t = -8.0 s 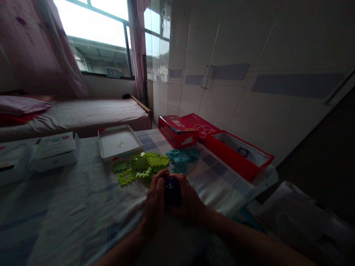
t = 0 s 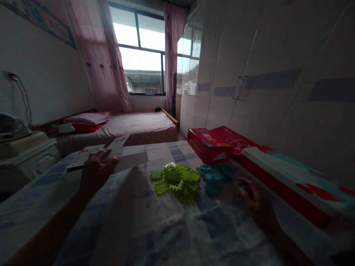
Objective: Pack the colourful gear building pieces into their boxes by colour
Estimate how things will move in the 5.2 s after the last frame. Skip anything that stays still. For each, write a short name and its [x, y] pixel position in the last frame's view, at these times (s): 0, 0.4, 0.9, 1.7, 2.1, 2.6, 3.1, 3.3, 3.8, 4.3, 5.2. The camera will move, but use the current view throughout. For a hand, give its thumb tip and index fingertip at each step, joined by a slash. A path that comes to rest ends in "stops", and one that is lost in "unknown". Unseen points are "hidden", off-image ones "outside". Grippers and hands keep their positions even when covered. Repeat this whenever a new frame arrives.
long white box: [126, 161] [160, 214] [212, 226] [222, 249] [218, 236] [216, 241] [212, 244] stops
white cover card with QR code: [113, 151] [144, 174] [141, 167] [127, 183] stops
bunch of teal gear pieces: [215, 176] [215, 176] [215, 176] [215, 176] [210, 179] [209, 178] [208, 177] [209, 176] [220, 170] [228, 171] [201, 236]
left hand: [116, 156]/[112, 150] [132, 210]/[134, 180] [134, 203]/[132, 180] [193, 219]/[194, 198] [188, 217]/[192, 219] [181, 216]/[187, 217] [173, 215]/[178, 221] [174, 212]/[178, 217] [174, 212]/[180, 214] stops
right hand: [242, 188]/[240, 181] [212, 219]/[210, 192] [238, 252]/[241, 257] [229, 189]/[225, 171] [219, 192]/[212, 172] [218, 183]/[213, 169] [219, 180]/[213, 169] [219, 180]/[213, 169] [228, 172]/[223, 166] [234, 172]/[233, 175] [208, 197]/[202, 186]

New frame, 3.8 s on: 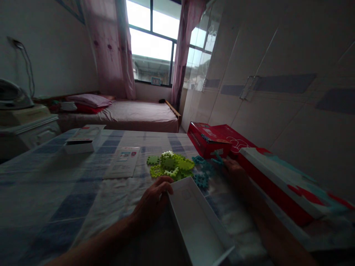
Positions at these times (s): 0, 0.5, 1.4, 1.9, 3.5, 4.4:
long white box: [199, 222] [199, 222] [198, 224] [199, 229] [198, 223] [197, 229]
bunch of teal gear pieces: [215, 164] [223, 163] [190, 215] stops
teal gear plates: hidden hidden [227, 181] [227, 181] hidden [201, 250]
right hand: [222, 166]/[219, 161] [229, 165]/[227, 168] [199, 186]/[196, 175] [202, 216]/[193, 203] unknown

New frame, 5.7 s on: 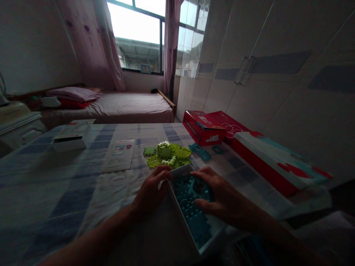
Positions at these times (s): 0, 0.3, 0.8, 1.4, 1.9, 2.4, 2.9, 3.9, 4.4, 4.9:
teal gear with square hole: [200, 188] [190, 199] [190, 199] [190, 199] [190, 199] [190, 199] [190, 199] hidden hidden hidden
solid teal gear: [202, 153] [202, 152] [203, 150] [203, 149] [212, 155] [191, 178] [184, 179] [183, 185] stops
teal triangle piece: [193, 147] [193, 147] [193, 147] [193, 147] [193, 147] [193, 147] [193, 147] [202, 154] hidden hidden
left hand: [166, 181]/[173, 182] [165, 181]/[173, 181] [165, 182]/[173, 181] [165, 182]/[173, 182] [165, 182]/[173, 182] [166, 182]/[175, 177] [167, 183]/[177, 175] [176, 199]/[184, 194] [180, 216]/[190, 197] [170, 185]/[179, 174]
right hand: [198, 204]/[190, 175] [202, 159]/[203, 150] [203, 153]/[205, 148] [196, 152]/[199, 149] [213, 156]/[208, 151] [199, 171]/[195, 172] [188, 170]/[186, 170] [205, 159]/[200, 149] [212, 207]/[202, 190] [215, 151]/[218, 147]

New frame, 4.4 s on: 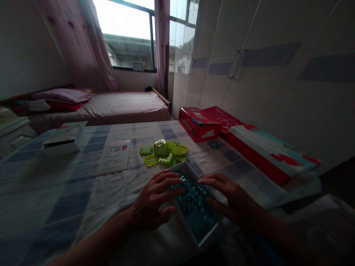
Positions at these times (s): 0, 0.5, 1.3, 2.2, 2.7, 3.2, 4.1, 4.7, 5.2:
long white box: [195, 205] [195, 203] [194, 203] [193, 201] [193, 201] [193, 201] [193, 201] [190, 212] [191, 216]
white cover card with QR code: [114, 157] [114, 157] [114, 157] [114, 157] [116, 154] [115, 156] [219, 220] [197, 200] [196, 201]
left hand: [177, 212]/[187, 193] [167, 183]/[176, 171] [165, 175]/[171, 168] [158, 168]/[159, 158] [123, 159]/[108, 151] [123, 165]/[117, 152] [173, 201]/[188, 199] [163, 206]/[166, 172] [171, 198]/[168, 167]
right hand: [208, 200]/[198, 185] [211, 146]/[214, 142] [189, 175]/[189, 170] [221, 191]/[217, 181] [221, 188]/[219, 180] [222, 188]/[218, 181] [239, 206]/[223, 190] [219, 203]/[214, 188] [198, 218]/[205, 191]

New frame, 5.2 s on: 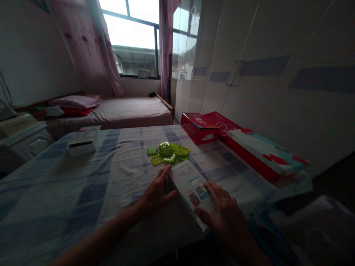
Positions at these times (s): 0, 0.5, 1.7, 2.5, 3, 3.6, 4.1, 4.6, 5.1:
long white box: [191, 206] [187, 196] [235, 160] [234, 157] stops
white cover card with QR code: [195, 192] [192, 188] [238, 153] stops
white box with dark interior: [82, 147] [82, 147] [82, 147] [84, 144] [141, 159] [181, 188] [179, 200] [182, 190] [216, 158]
white cover card with light bulb picture: [86, 134] [86, 134] [86, 134] [86, 134] [144, 141] [210, 166] [166, 178] [119, 176] [117, 176]
left hand: [175, 191]/[172, 165] [174, 189]/[172, 168] [159, 174]/[160, 159] [97, 140]/[86, 140] [121, 166]/[127, 150] [160, 206]/[165, 172] [151, 160]/[147, 153] [104, 158]/[105, 155] [160, 164]/[161, 155]
right hand: [197, 205]/[203, 185] [199, 219]/[202, 183] [226, 159]/[227, 150] [219, 165]/[217, 158] [219, 162]/[217, 154] [230, 165]/[224, 156] [192, 175]/[192, 154] [203, 205]/[195, 170] [215, 166]/[228, 155]

